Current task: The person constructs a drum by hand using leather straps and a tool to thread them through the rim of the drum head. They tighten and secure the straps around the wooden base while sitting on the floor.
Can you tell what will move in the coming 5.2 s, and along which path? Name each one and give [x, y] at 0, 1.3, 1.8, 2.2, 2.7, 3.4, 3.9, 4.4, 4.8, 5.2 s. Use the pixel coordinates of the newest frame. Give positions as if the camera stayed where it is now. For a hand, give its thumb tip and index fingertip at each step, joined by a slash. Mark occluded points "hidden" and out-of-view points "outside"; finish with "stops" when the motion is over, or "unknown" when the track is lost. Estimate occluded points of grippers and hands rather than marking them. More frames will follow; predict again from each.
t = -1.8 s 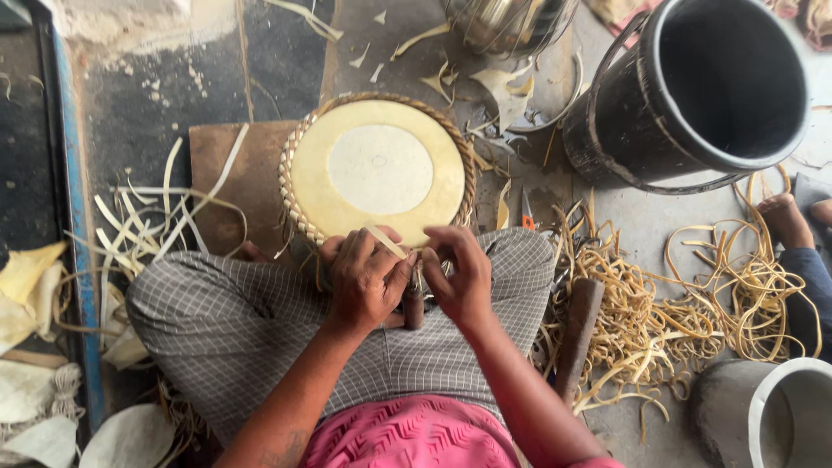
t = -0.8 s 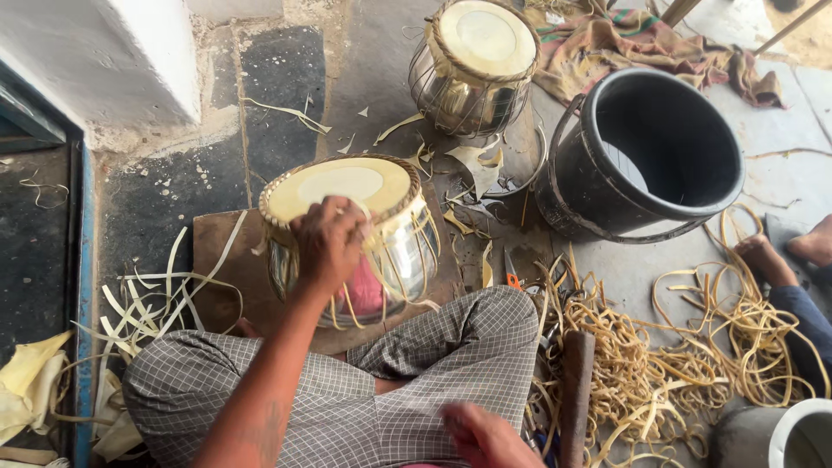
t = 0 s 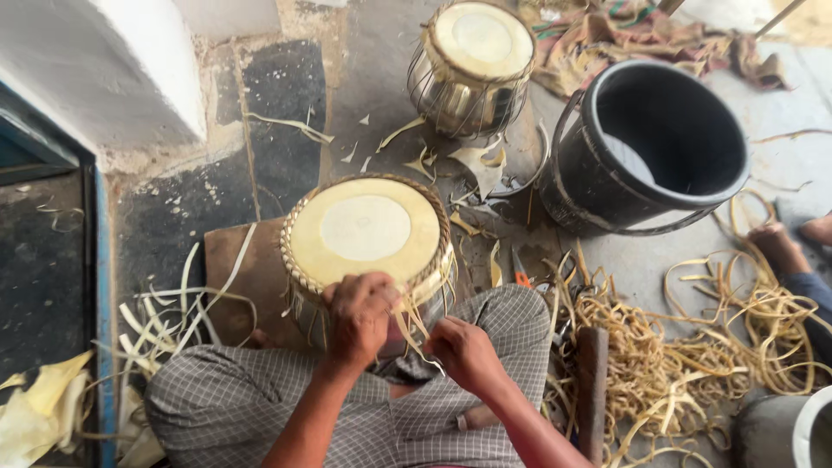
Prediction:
drum with cream head and braided rim: [368, 247] [370, 242] [372, 258] [371, 256] [379, 261] stops
wooden-handled awl: [478, 417] [473, 406] [461, 349] [431, 248] [368, 266] [388, 275] stops
pale leather strap: [416, 331] [395, 351] [395, 351] hidden hidden [392, 365] [375, 367] [375, 387] [372, 393] [380, 406]
left hand: [393, 299]/[398, 297] [386, 325]/[383, 317] [373, 317]/[374, 299] [370, 311]/[370, 289] [357, 315]/[360, 293] [382, 361]/[366, 359] [379, 374]/[370, 376] [373, 383]/[381, 387] [372, 387]/[386, 381] [411, 413]/[407, 413]
right hand: [430, 340]/[435, 341] [481, 422]/[471, 388] [468, 298]/[460, 292] [465, 198]/[463, 205] [355, 256]/[363, 245] [414, 324]/[416, 320] [373, 432]/[360, 404] [388, 435]/[390, 424] [414, 408]/[410, 401] [418, 398]/[416, 383]

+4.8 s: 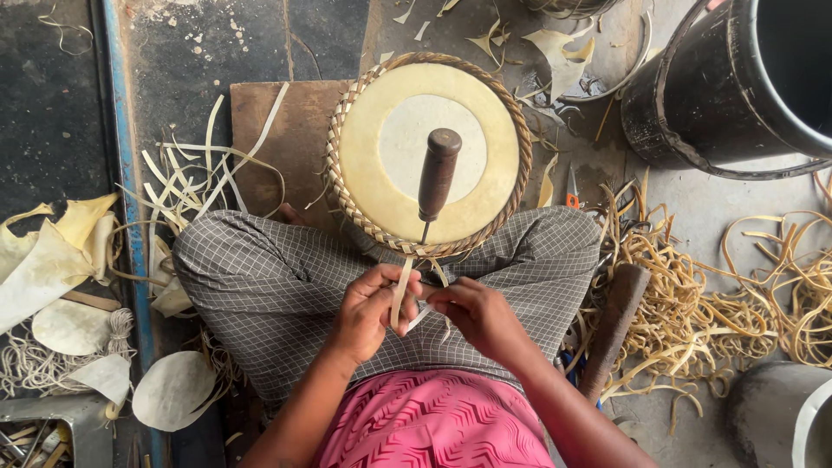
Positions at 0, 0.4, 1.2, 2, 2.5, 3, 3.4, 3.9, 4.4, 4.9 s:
wooden-handled awl: [437, 178] [437, 178] [422, 174] [427, 170] [429, 170] [432, 174] [446, 178] [445, 169] [442, 130] [469, 363]
pale leather strap: [400, 294] [406, 307] [397, 294] [398, 291] [398, 286] [401, 290] [397, 291] [410, 285] [443, 265] [443, 265]
left hand: [401, 289]/[416, 285] [434, 316]/[429, 315] [410, 263]/[410, 268] [411, 262]/[411, 265] [414, 265]/[413, 258] [415, 263]/[409, 262] [412, 268]/[413, 261] [417, 255]/[436, 238] [431, 261]/[451, 228] [436, 251]/[436, 235]
right hand: [438, 313]/[435, 306] [446, 307]/[447, 293] [401, 133]/[404, 130] [408, 127]/[412, 124] [413, 126]/[417, 126] [417, 131]/[421, 130] [445, 142]/[444, 137] [422, 174]/[452, 144] [489, 89]/[437, 66] [463, 368]/[445, 340]

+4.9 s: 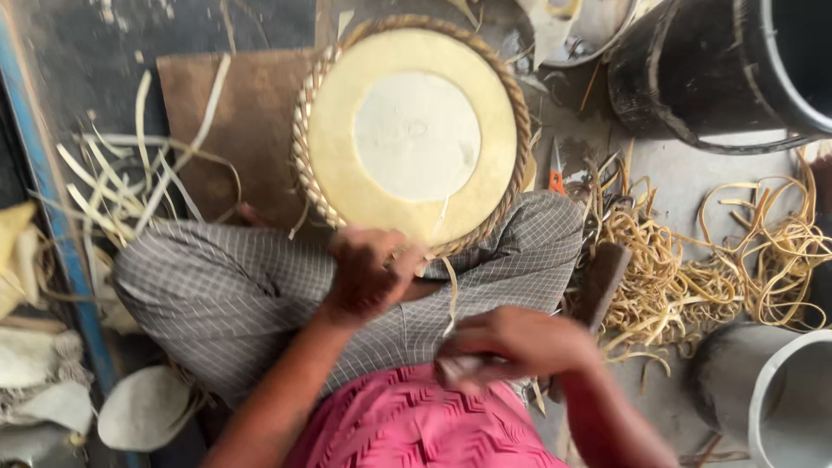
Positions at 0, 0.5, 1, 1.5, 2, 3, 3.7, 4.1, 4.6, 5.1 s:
drum with cream head and braided rim: [412, 137] [413, 140] [406, 140] [413, 146] [411, 156] [393, 130] [388, 128] [410, 155] stops
wooden-handled awl: [471, 368] [463, 338] [463, 338] [463, 338] [463, 338] [484, 174] [395, 187] [417, 238] stops
pale leather strap: [442, 214] [492, 217] [463, 280] [435, 160] stops
pale leather strap: [452, 289] [452, 289] [452, 289] [450, 277] [444, 289] [444, 289] [444, 289] [444, 289] [409, 281] [401, 303]
left hand: [424, 261]/[423, 249] [427, 270]/[413, 245] [428, 254]/[405, 250] [424, 258]/[413, 240] [418, 267]/[403, 250] [420, 238]/[393, 245] [398, 227]/[384, 229] [398, 280]/[390, 284] [404, 286]/[420, 293] [443, 318]/[435, 300]
right hand: [467, 390]/[445, 360] [449, 226]/[463, 212] [421, 224]/[425, 218] [442, 274]/[450, 263] [456, 315]/[466, 283] [513, 170]/[515, 124] [398, 178]/[404, 214] [450, 294]/[453, 279] [447, 313]/[443, 316] [441, 317]/[432, 309]

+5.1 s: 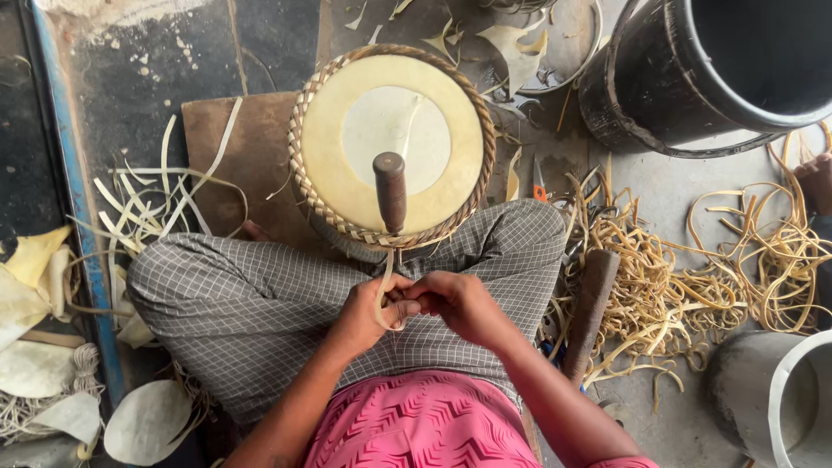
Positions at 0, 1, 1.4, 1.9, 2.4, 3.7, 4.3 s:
drum with cream head and braided rim: [391, 147] [391, 147] [391, 147] [391, 147] [391, 147] [403, 137] [406, 137]
wooden-handled awl: [390, 195] [390, 195] [390, 195] [390, 195] [398, 182] [435, 333] [435, 333]
pale leather strap: [383, 292] [392, 278] [390, 274] [385, 279] [383, 278] [437, 223] [462, 206]
left hand: [422, 306]/[417, 293] [399, 259]/[394, 256] [399, 267]/[398, 255] [394, 260]/[396, 253] [392, 256]/[370, 239] [403, 244]/[398, 218] [420, 238]/[399, 229]
right hand: [420, 304]/[412, 295] [420, 268]/[415, 249] [416, 261]/[424, 254] [387, 197]/[415, 143] [391, 167]/[394, 148] [424, 216]/[435, 213] [425, 214]/[427, 214]

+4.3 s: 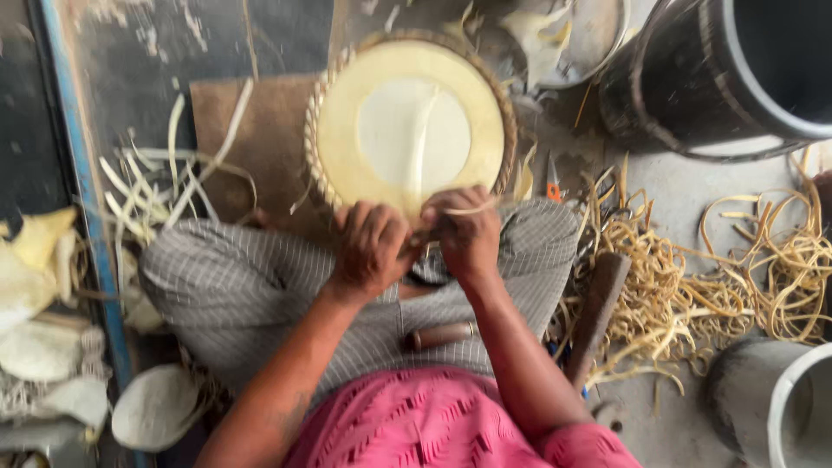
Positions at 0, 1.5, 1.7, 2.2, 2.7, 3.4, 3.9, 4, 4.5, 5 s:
drum with cream head and braided rim: [411, 137] [396, 134] [397, 133] [393, 132] [393, 133] [396, 141] stops
wooden-handled awl: [439, 337] [496, 164] [473, 146] [516, 257] [453, 307] [454, 327] [454, 327] [454, 327] [454, 327] [446, 311]
pale leather strap: [419, 149] [419, 149] [419, 149] [419, 149] [419, 149] [444, 264] [449, 258] [441, 260] [406, 237] [396, 199]
pale leather strap: [468, 209] [432, 156] stops
left hand: [423, 239]/[402, 230] [425, 254]/[411, 232] [417, 246]/[413, 232] [415, 247]/[412, 236] [418, 248]/[412, 233] [435, 279]/[426, 248] [462, 324]/[455, 305] [465, 319]/[456, 302] [407, 239]/[395, 246] [395, 223]/[384, 223]
right hand: [428, 215]/[431, 216] [529, 147]/[552, 136] [472, 151]/[500, 130] [517, 286]/[493, 241] [458, 311]/[443, 284] [454, 268]/[441, 276] [484, 315]/[469, 283] [483, 319]/[464, 283] [474, 294]/[471, 257] [434, 307]/[430, 270]

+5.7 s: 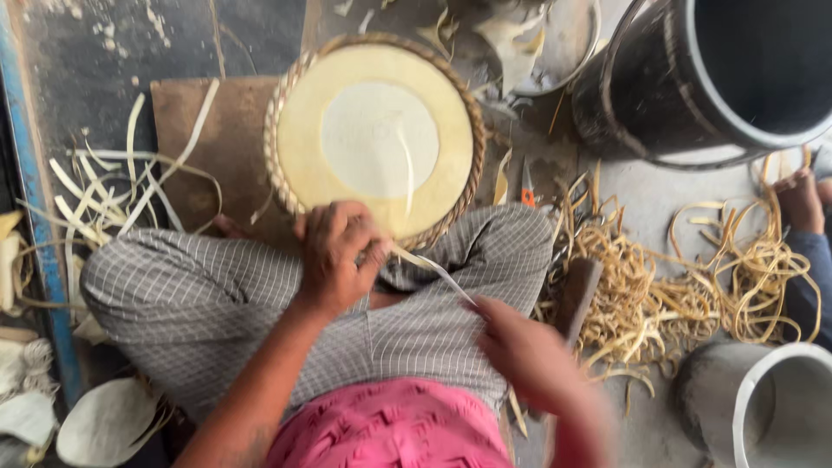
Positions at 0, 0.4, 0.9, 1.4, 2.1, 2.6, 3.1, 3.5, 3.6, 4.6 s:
drum with cream head and braided rim: [376, 143] [388, 147] [390, 147] [388, 149] [381, 147] [374, 140] [374, 143] [371, 144] [373, 144] [389, 156]
wooden-handled awl: [501, 331] [477, 359] [477, 359] [434, 318] [600, 243] [484, 183] [499, 250] [469, 312] [461, 319] [433, 334]
pale leather strap: [416, 260] [407, 296] stops
pale leather strap: [408, 166] [408, 166] [408, 166] [408, 166] [408, 166] [408, 166] [408, 166] [408, 166] [408, 166] [443, 290]
left hand: [391, 246]/[384, 241] [381, 259]/[379, 248] [385, 272]/[381, 248] [385, 264]/[377, 252] [393, 274]/[373, 251] [395, 268]/[366, 255] [396, 269]/[371, 256] [392, 269]/[371, 261] [395, 270]/[373, 259] [434, 283]/[425, 252]
right hand: [483, 342]/[470, 309] [452, 311]/[452, 316] [449, 301]/[427, 314] [412, 308]/[408, 320] [630, 254]/[609, 225] [505, 171]/[530, 145] [494, 269]/[468, 237] [462, 333]/[455, 287] [446, 337]/[447, 297] [459, 324]/[448, 316]

